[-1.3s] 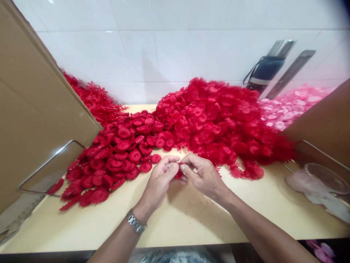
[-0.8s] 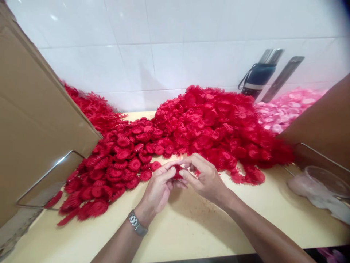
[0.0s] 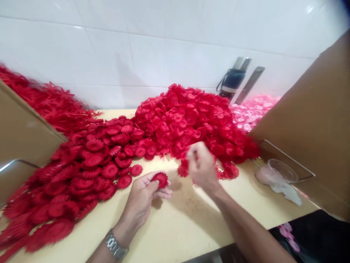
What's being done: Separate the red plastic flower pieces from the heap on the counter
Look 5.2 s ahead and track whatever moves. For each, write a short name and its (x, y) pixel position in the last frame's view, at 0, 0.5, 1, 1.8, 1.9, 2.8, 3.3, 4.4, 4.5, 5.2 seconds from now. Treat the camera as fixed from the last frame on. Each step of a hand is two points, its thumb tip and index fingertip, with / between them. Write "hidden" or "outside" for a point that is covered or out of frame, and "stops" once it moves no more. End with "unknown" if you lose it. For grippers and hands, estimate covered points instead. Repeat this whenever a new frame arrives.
left hand: (168, 180)/(169, 174) (167, 185)/(173, 171) (168, 181)/(174, 174) (165, 183)/(168, 178) (166, 188)/(171, 177) (166, 184)/(170, 182) (165, 184)/(169, 182) (167, 180)/(169, 184) (167, 181)/(169, 184) (167, 178)/(169, 183)
right hand: (190, 153)/(188, 158) (168, 178)/(168, 172) (166, 175)/(166, 179) (203, 147)/(197, 142) (180, 163)/(178, 159) (167, 176)/(168, 178) (214, 144)/(207, 140) (172, 171)/(170, 178) (171, 172)/(169, 178) (167, 175)/(169, 179)

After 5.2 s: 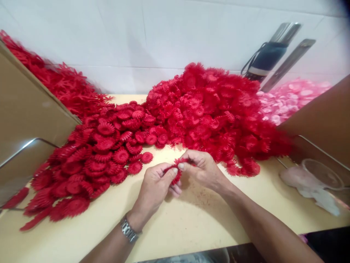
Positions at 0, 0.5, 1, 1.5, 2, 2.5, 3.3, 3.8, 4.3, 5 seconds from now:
stack of red plastic flower pieces: (175, 174) (172, 176) (164, 170) (166, 171) (161, 165) (169, 169) (183, 174) (181, 174) (180, 172) (187, 175)
single red plastic flower piece: hidden (189, 159) (191, 157) (183, 169) (174, 164) hidden hidden hidden hidden hidden
left hand: (180, 168)/(181, 174) (177, 171)/(177, 179) (172, 165)/(173, 164) (179, 168)/(179, 173) (173, 161)/(172, 168) unknown
right hand: (179, 165)/(181, 169) (193, 156)/(190, 160) (186, 156)/(190, 161) (175, 169)/(186, 175) (213, 139)/(214, 143) (245, 135)/(238, 129) (184, 164)/(179, 168) (187, 166)/(182, 171) (238, 139)/(227, 130) (186, 167)/(184, 172)

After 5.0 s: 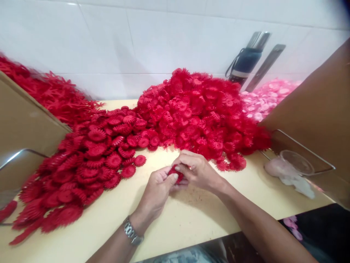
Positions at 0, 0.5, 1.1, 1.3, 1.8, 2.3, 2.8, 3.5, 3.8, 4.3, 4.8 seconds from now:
stack of red plastic flower pieces: (177, 174) (171, 169) (175, 174) (174, 173) (176, 172) (171, 172) (176, 177) (170, 173) (170, 174) (170, 178) (173, 176)
left hand: (184, 173)/(187, 170) (175, 168)/(176, 161) (178, 167)/(184, 166) (178, 167)/(183, 165) (176, 168)/(182, 168) (175, 178)/(180, 167) (183, 176)/(187, 171) (175, 171)/(178, 169) (175, 169)/(175, 179) (175, 166)/(170, 183) (179, 168)/(179, 180)
right hand: (176, 167)/(174, 172) (217, 139)/(208, 131) (176, 164)/(175, 171) (176, 165)/(175, 170) (186, 158)/(181, 162) (191, 152)/(187, 145) (177, 168)/(175, 174) (228, 141)/(217, 132) (217, 140)/(206, 135) (196, 152)/(185, 150) (179, 166)/(176, 170)

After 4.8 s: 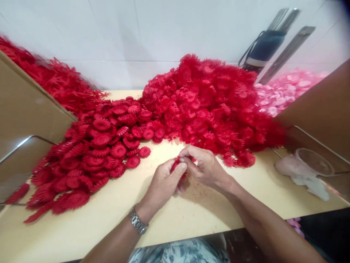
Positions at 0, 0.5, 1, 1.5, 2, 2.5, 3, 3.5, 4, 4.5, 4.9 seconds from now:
stack of red plastic flower pieces: (179, 169) (179, 168) (173, 173) (184, 164) (173, 163) (169, 169) (171, 165) (163, 163) (157, 162) (152, 161) (153, 169)
left hand: (186, 161)/(185, 173) (182, 163)/(177, 172) (179, 156)/(174, 178) (185, 162)/(182, 175) (181, 163)/(178, 160) (176, 163)/(172, 170) (173, 154)/(175, 161) (125, 141)/(141, 124) (116, 140)/(144, 121) (143, 146)/(152, 143) (147, 151)/(155, 150)
right hand: (186, 159)/(182, 162) (235, 127)/(231, 125) (176, 169)/(181, 168) (196, 146)/(197, 155) (246, 127)/(239, 120) (217, 132)/(208, 129) (167, 136)/(156, 136) (124, 148)/(134, 132) (135, 140)/(144, 114) (158, 120)/(149, 112) (160, 163)/(153, 166)

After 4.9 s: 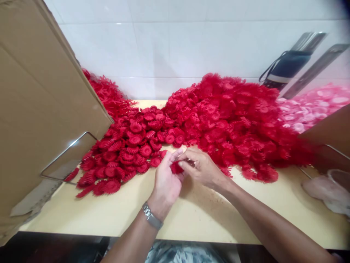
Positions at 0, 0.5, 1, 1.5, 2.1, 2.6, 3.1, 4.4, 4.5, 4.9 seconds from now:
stack of red plastic flower pieces: (177, 167) (183, 167) (182, 168) (181, 174) (184, 168) (181, 169) (185, 175) (190, 176) (192, 172) (185, 171)
left hand: (172, 151)/(180, 151) (182, 160)/(187, 156) (190, 165)/(188, 164) (186, 159)/(184, 170) (190, 167)/(186, 172) (186, 163)/(182, 174) (186, 156)/(187, 176) (189, 160)/(189, 174) (193, 165)/(192, 177) (190, 170)/(188, 177)
right hand: (182, 163)/(177, 165) (191, 162)/(186, 160) (192, 162)/(187, 160) (186, 167)/(186, 163) (214, 141)/(212, 149) (247, 131)/(245, 124) (186, 169)/(189, 170) (190, 166)/(194, 170) (190, 163)/(193, 169) (254, 133)/(248, 134)

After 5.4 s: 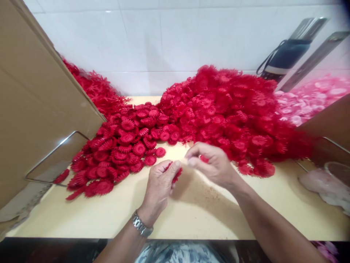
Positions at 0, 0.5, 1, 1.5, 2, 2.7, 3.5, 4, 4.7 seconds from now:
stack of red plastic flower pieces: (177, 174) (182, 174) (181, 165) (177, 174) (179, 172) (181, 169) (180, 171) (184, 164) (178, 159)
left hand: (180, 161)/(175, 177) (186, 171)/(182, 182) (184, 160)/(184, 165) (179, 160)/(179, 174) (180, 167)/(183, 175) (185, 169)/(185, 169) (183, 170)/(180, 178) (186, 160)/(184, 163) (179, 154)/(179, 163)
right hand: (188, 159)/(189, 161) (208, 139)/(208, 145) (241, 124)/(234, 124) (177, 171)/(182, 169) (181, 166)/(182, 165) (185, 159)/(191, 170) (196, 148)/(197, 155) (257, 122)/(249, 120) (182, 155)/(185, 160)

